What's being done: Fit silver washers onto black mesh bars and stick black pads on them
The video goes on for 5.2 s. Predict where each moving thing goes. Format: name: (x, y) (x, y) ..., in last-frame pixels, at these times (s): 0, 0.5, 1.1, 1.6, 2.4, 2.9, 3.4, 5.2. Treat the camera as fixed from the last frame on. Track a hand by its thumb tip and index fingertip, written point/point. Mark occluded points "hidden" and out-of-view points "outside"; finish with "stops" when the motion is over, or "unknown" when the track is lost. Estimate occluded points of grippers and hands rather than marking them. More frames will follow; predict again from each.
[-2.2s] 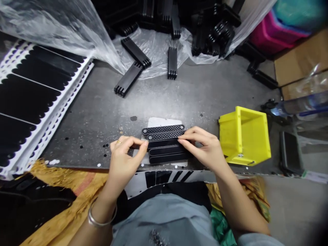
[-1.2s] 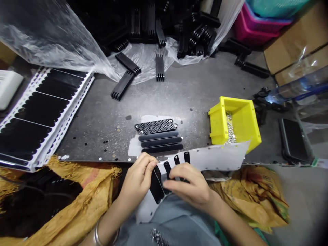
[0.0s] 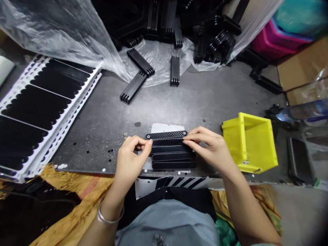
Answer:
white pad backing sheet: (190, 182) (190, 182) (205, 183) (186, 192) stops
set of five black mesh bars: (171, 150) (171, 150) (171, 150) (174, 145) (178, 155) (167, 159) (167, 159) (204, 156)
black adhesive pad: (168, 142) (182, 148) (182, 148) (182, 148) (184, 146) hidden hidden hidden
black adhesive pad: hidden hidden hidden (240, 176) (215, 144) (165, 144) (157, 145) hidden
left hand: (149, 142)/(147, 151) (152, 159)/(148, 157) (166, 187)/(166, 195) (181, 180)/(171, 142) (175, 167)/(175, 134) (157, 157)/(148, 134) (145, 143)/(149, 145) (190, 176)/(173, 132)
right hand: (185, 142)/(181, 140) (199, 152)/(194, 148) (174, 203)/(169, 192) (235, 184)/(242, 174) (210, 144)/(212, 139) (171, 148)/(165, 146) (157, 149)/(150, 149) (173, 187)/(198, 130)

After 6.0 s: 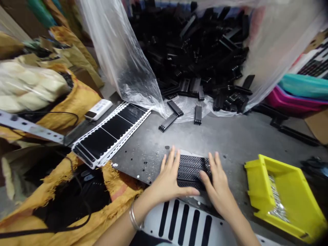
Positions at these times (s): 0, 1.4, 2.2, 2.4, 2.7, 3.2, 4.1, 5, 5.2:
white pad backing sheet: (195, 226) (197, 241) (183, 215) (183, 215) (183, 215) (183, 215) (197, 214) (189, 197) (189, 197)
black adhesive pad: (206, 231) (197, 240) (187, 184) (186, 184) (192, 183) (192, 181) (196, 182) stops
black adhesive pad: (194, 228) (194, 228) (194, 228) (194, 228) (194, 228) (194, 228) (200, 245) (189, 176) (191, 176)
left hand: (194, 189)/(177, 145) (193, 207)/(191, 216) (171, 180)/(175, 182) (173, 180)/(174, 185) (174, 179)/(171, 186) (173, 179)/(169, 184) (190, 199)/(190, 204) (176, 171)/(175, 176) (176, 171)/(173, 177)
right hand: (202, 171)/(209, 153) (212, 232)/(204, 221) (188, 187)/(179, 184) (185, 186)/(177, 183) (203, 189)/(198, 181) (212, 184)/(207, 183) outside (189, 178)/(184, 174) (206, 176)/(202, 174)

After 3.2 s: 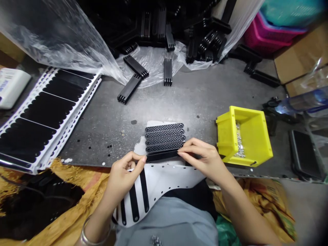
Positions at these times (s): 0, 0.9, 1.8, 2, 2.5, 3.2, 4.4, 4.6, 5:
white pad backing sheet: (164, 179) (170, 182) (158, 174) (158, 174) (158, 174) (172, 188) (173, 173) stops
black adhesive pad: (145, 191) (177, 208) (160, 149) (162, 148) (167, 148) stops
black adhesive pad: (134, 203) (134, 203) hidden hidden hidden (175, 192) (160, 143) stops
left hand: (144, 159)/(141, 164) (159, 176)/(160, 180) (146, 149)/(146, 154) (146, 149)/(145, 156) (147, 155)/(146, 150) (164, 172)/(171, 178) (146, 142)/(145, 148) stops
right hand: (182, 153)/(177, 153) (189, 215)/(182, 218) (158, 154)/(153, 151) (176, 147)/(172, 145) (163, 172)/(157, 163) (172, 186)/(174, 166) (157, 144)/(152, 145) stops

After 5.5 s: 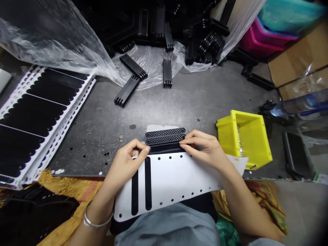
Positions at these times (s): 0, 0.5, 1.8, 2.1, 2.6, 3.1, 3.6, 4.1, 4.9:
white pad backing sheet: (177, 179) (204, 164) (176, 175) (176, 175) (182, 203) (162, 195) (151, 185) (153, 194) (165, 185)
black adhesive pad: (148, 183) (165, 192) (163, 140) (163, 139) (167, 140) stops
black adhesive pad: (135, 192) (135, 192) (135, 192) (135, 192) (135, 192) (135, 192) (149, 190) (164, 188) (155, 134)
left hand: (148, 148)/(144, 153) (157, 160)/(149, 159) (147, 141)/(143, 147) (146, 141)/(143, 144) (155, 158)/(152, 153) (141, 163)/(135, 160) (134, 166)/(127, 165) (127, 161)/(125, 159) (143, 133)/(148, 133)
right hand: (183, 145)/(179, 144) (165, 192)/(157, 186) (182, 137)/(178, 138) (181, 138)/(177, 136) (167, 210)/(166, 188) (180, 236)/(175, 231) (153, 198)/(149, 196) (167, 192)/(167, 197) (151, 138)/(147, 138)

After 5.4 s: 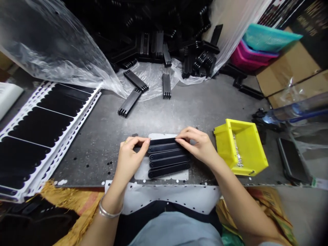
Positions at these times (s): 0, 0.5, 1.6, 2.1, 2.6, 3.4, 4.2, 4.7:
set of five black mesh bars: (168, 158) (170, 152) (50, 237) hidden hidden hidden hidden hidden
black adhesive pad: (169, 170) (177, 165) hidden hidden hidden hidden hidden hidden
black adhesive pad: (169, 161) (177, 157) hidden hidden hidden hidden hidden hidden
black adhesive pad: (168, 154) (177, 149) hidden hidden hidden hidden hidden hidden
black adhesive pad: (166, 148) (178, 144) hidden hidden hidden hidden hidden hidden
black adhesive pad: (163, 141) (176, 137) hidden hidden hidden hidden hidden hidden
black mesh bar: (136, 81) (136, 81) (136, 81) (136, 81) (134, 84) (166, 161) stops
black mesh bar: (130, 103) (130, 103) (130, 103) (130, 103) (130, 103) (147, 125) (164, 156) (165, 157)
black mesh bar: (167, 86) (167, 86) (167, 86) (167, 86) (167, 86) (167, 86) (167, 86) (161, 107)
left hand: (148, 141)/(149, 143) (183, 174)/(178, 138) (68, 237)/(44, 221) unknown
right hand: (178, 139)/(175, 140) (195, 191)/(193, 180) unknown

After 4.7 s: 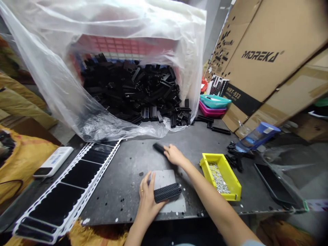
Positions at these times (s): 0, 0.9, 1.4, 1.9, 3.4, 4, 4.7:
black mesh bar: (169, 195) (168, 197) (171, 203) (170, 203) (170, 203) (174, 201) (174, 202)
black mesh bar: (167, 189) (167, 191) (170, 195) (169, 196) (169, 196) (173, 194) (173, 195)
black mesh bar: (160, 149) (166, 184) (168, 189) (168, 189) (168, 189) (172, 187) (172, 189)
handful of black mesh bars: hidden (172, 127) (161, 166) (169, 168) (170, 161) stops
left hand: (163, 196)/(155, 175) (160, 201)/(162, 184) (167, 206)/(158, 185) (155, 185)/(157, 181) (157, 166)/(158, 164) (171, 206)/(168, 174) (175, 211)/(164, 175)
right hand: (161, 157)/(162, 152) (170, 131)/(170, 127) (170, 185)/(160, 175) (183, 172)/(180, 168) (211, 170)/(205, 164) (214, 186)/(208, 173) (214, 172)/(210, 172)

